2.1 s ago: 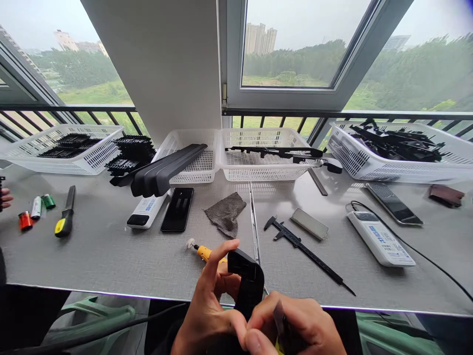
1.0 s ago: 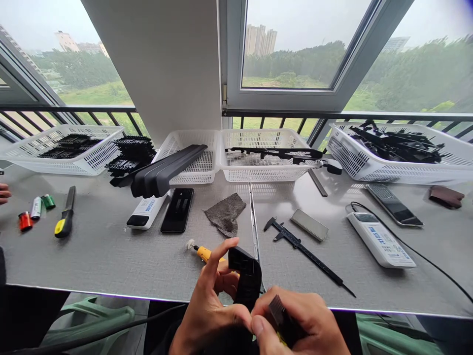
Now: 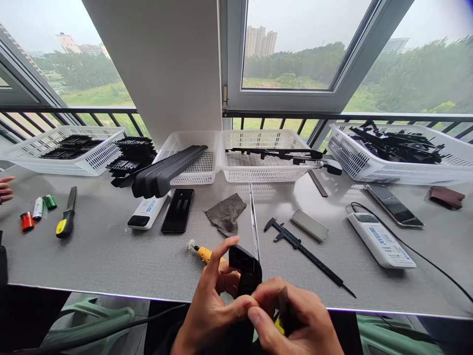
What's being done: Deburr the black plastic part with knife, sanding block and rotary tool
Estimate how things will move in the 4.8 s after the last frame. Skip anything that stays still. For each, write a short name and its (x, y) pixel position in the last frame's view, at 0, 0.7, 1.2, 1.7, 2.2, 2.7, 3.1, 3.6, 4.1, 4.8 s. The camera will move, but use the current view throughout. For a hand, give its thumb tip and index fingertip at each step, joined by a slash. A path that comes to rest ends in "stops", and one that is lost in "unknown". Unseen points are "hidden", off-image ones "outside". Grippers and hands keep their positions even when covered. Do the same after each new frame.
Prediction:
long black plastic part: (248, 280) (232, 296) (237, 289) (241, 282) (244, 275) (242, 273) (243, 274) (244, 273) (243, 273) (236, 273)
yellow utility knife: (282, 318) (287, 282) (295, 285) (289, 305) (294, 266) (285, 264) (283, 271) (291, 265) (279, 271) (270, 276)
left hand: (252, 298)/(231, 241) (234, 280)/(232, 267) unknown
right hand: (253, 301)/(257, 310) (255, 262)/(256, 287) (259, 267)/(269, 293) (256, 287)/(266, 308) (263, 246)/(275, 274) (258, 246)/(268, 276) (253, 253)/(261, 281) (257, 243)/(269, 268) (250, 256)/(250, 269) (245, 256)/(237, 251)

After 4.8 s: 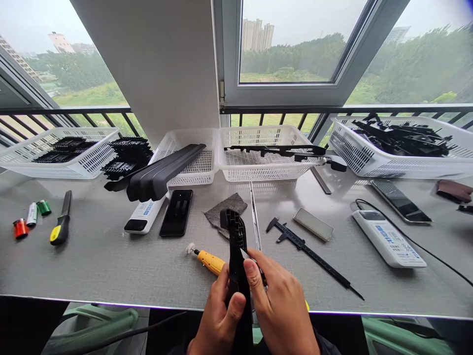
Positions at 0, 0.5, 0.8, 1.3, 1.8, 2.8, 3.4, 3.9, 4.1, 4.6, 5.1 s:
long black plastic part: (238, 279) (237, 280) (237, 280) (240, 284) (242, 285) (246, 288) (248, 289) (249, 290) (248, 290) (245, 288) (244, 289)
yellow utility knife: (273, 281) (272, 282) (272, 283) (279, 286) (286, 285) (287, 282) (305, 270) (298, 274) (299, 274) (288, 287) (284, 290)
left hand: (240, 294)/(249, 266) (245, 296)/(252, 273) (245, 296)/(252, 270) (249, 301)/(251, 272) (251, 305)/(244, 269) (252, 311)/(247, 276) (260, 312)/(253, 289) (261, 313)/(253, 288) (262, 314)/(254, 289) (257, 310)/(253, 275) (257, 311)/(255, 273)
right hand: (247, 261)/(239, 254) (246, 265)/(238, 253) (244, 263)/(236, 252) (249, 265)/(239, 254) (249, 265)/(237, 257) (252, 266)/(242, 267) (257, 262)/(249, 268) (258, 265)/(249, 274) (257, 264)/(248, 275) (253, 267)/(235, 263) (252, 270)/(241, 262)

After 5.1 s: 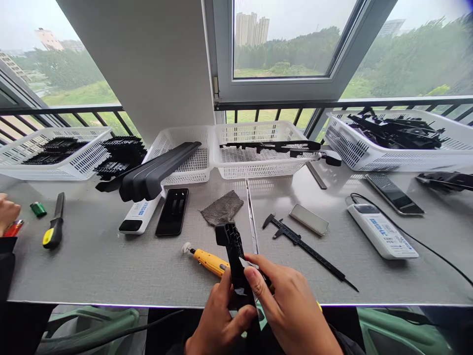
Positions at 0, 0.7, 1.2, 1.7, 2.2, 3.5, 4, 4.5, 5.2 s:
yellow utility knife: (279, 286) (283, 272) (277, 273) (290, 260) (288, 301) (292, 288) stops
left hand: (252, 307)/(252, 270) (241, 305)/(248, 272) (230, 281)/(241, 262) (234, 271)/(253, 276) (233, 268)/(250, 283) (236, 265)/(255, 281) stops
right hand: (248, 267)/(237, 259) (256, 255)/(251, 265) (263, 266)/(252, 258) (259, 244)/(273, 270) (253, 283)/(286, 313) (267, 270)/(296, 306) (264, 272)/(295, 304) (265, 273)/(298, 301) (262, 267)/(297, 311)

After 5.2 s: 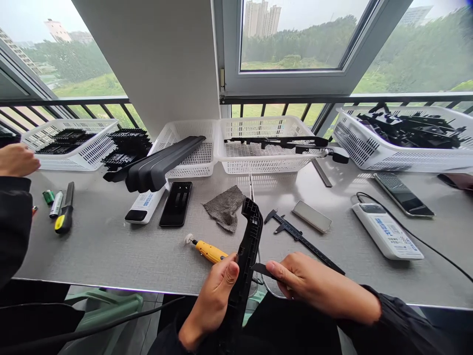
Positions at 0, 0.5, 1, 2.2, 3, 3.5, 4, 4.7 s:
yellow utility knife: (288, 279) (296, 278) (297, 284) (298, 288) (299, 286) (301, 283) (297, 285) (297, 284)
left hand: (239, 258)/(254, 275) (240, 256)/(252, 275) (240, 255)/(252, 273) (238, 252)/(243, 274) (240, 252)/(247, 273) (238, 253)/(245, 275) stops
right hand: (261, 260)/(294, 303) (267, 267)/(293, 295) (266, 275)/(285, 294) (267, 279)/(286, 296) (266, 277)/(283, 292) (273, 274)/(285, 283) (270, 269)/(292, 300) (268, 271)/(293, 299)

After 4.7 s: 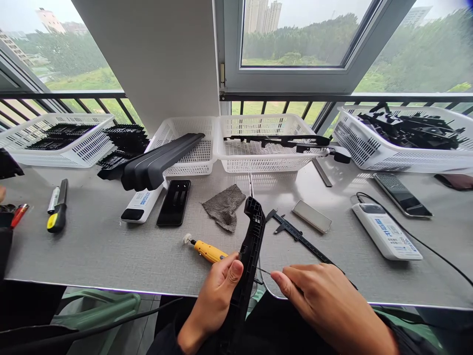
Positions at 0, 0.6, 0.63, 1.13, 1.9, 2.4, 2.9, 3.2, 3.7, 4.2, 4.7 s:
long black plastic part: (247, 273) (247, 273) (247, 273) (246, 273) (243, 275) (243, 276) (242, 275) (239, 275) (239, 273) (238, 267) (233, 268)
yellow utility knife: (297, 286) (297, 286) (297, 287) (295, 296) (285, 268) (282, 285) (285, 286) (283, 307) (280, 306) (277, 307) (262, 302)
left hand: (243, 257)/(244, 279) (244, 258)/(245, 278) (244, 258)/(246, 278) (240, 257)/(247, 272) (229, 258)/(243, 256) (228, 259)/(239, 254) (232, 261)/(243, 255) (227, 257)/(234, 248) (227, 262)/(233, 242) (226, 261)/(233, 243) (218, 255)/(223, 237)
right hand: (269, 273)/(293, 300) (269, 273)/(291, 299) (269, 274)/(291, 300) (268, 284)/(293, 313) (259, 256)/(266, 286) (251, 274)/(277, 301) (258, 273)/(280, 302) (251, 296)/(274, 326) (250, 291)/(270, 320) (251, 295)/(268, 321) (243, 288)/(246, 312)

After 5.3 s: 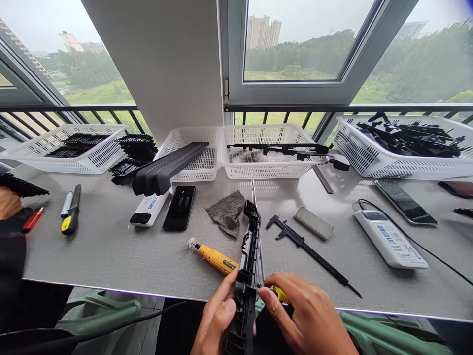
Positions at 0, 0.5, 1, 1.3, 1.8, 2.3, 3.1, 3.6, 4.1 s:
long black plastic part: (247, 279) (248, 286) (250, 283) (250, 283) (239, 269) (244, 243) (240, 239) stops
yellow utility knife: (280, 294) (290, 309) (287, 341) (284, 329) (295, 301) (288, 265) (282, 271) (284, 269) (286, 275)
left hand: (229, 294)/(243, 266) (234, 339)/(243, 283) (249, 335)/(247, 268) (248, 314)/(245, 260) (231, 273)/(235, 235) (237, 247)/(245, 223) (239, 260)/(241, 258) (232, 263)/(236, 254) (231, 261)/(238, 254)
right hand: (259, 289)/(265, 296) (269, 298)/(278, 313) (265, 334)/(270, 344) (267, 325)/(265, 331) (288, 305)/(282, 302) (279, 267)/(279, 267) (277, 274)/(275, 271) (277, 270)/(274, 269) (278, 276)/(277, 275)

